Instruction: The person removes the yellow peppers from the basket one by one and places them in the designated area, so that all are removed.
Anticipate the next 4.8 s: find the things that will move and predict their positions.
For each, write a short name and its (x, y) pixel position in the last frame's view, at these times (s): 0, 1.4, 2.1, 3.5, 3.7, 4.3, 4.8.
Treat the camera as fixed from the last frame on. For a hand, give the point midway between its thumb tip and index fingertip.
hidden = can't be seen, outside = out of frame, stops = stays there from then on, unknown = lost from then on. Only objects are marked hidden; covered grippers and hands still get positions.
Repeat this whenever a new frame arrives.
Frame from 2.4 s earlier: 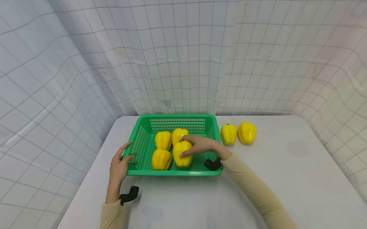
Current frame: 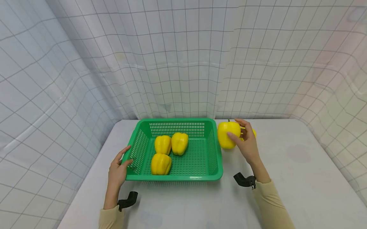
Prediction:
yellow bell pepper: (229, 135) (265, 135) (269, 135) (265, 138) stops
right hand: (226, 127) (264, 128) (268, 129) (267, 132) stops

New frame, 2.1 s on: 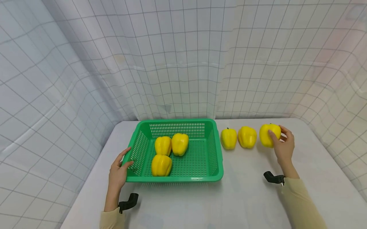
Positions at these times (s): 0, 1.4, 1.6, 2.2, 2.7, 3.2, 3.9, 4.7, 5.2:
right hand: (268, 128) (267, 132) (267, 132) (266, 133) (267, 133) (267, 130) (244, 128) (209, 134) (186, 135)

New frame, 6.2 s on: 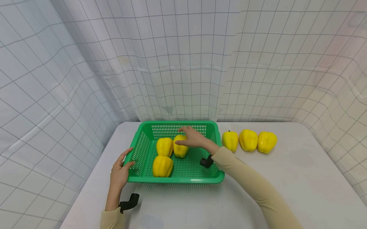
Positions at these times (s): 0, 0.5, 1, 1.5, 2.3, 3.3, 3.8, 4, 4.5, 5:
yellow bell pepper: (181, 146) (181, 146) (181, 148) (184, 149) (184, 150) (185, 145) (189, 142) (192, 140) (201, 136) (214, 133)
right hand: (171, 137) (170, 139) (170, 144) (173, 146) (174, 146) (175, 142) (179, 138) (182, 136) (193, 130) (207, 127)

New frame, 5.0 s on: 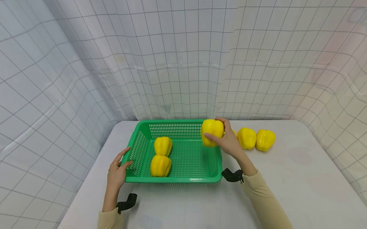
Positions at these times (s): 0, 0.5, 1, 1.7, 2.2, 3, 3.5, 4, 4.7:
yellow bell pepper: (212, 132) (221, 135) (239, 134) (261, 132) (279, 131) (289, 133) (286, 138) (285, 140) (284, 141)
right hand: (206, 126) (216, 128) (233, 128) (258, 126) (276, 127) (286, 129) (283, 134) (283, 136) (282, 138)

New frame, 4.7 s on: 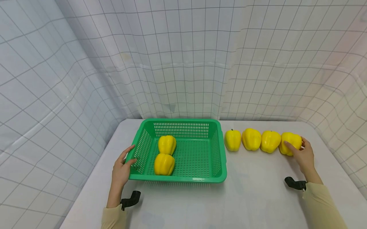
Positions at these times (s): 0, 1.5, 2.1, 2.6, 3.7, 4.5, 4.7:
right hand: (288, 140) (292, 132) (272, 127) (238, 135) (179, 149) (159, 157) (157, 158)

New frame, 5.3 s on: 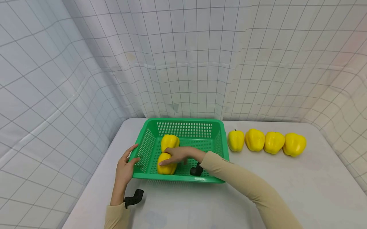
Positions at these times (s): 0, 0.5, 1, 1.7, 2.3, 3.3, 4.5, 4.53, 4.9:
yellow bell pepper: (167, 163) (167, 164) (172, 165) (177, 164) (177, 157) (179, 147) (208, 139) (210, 139) (225, 140)
right hand: (157, 157) (157, 160) (161, 161) (164, 161) (166, 153) (170, 142) (201, 131) (202, 131) (218, 132)

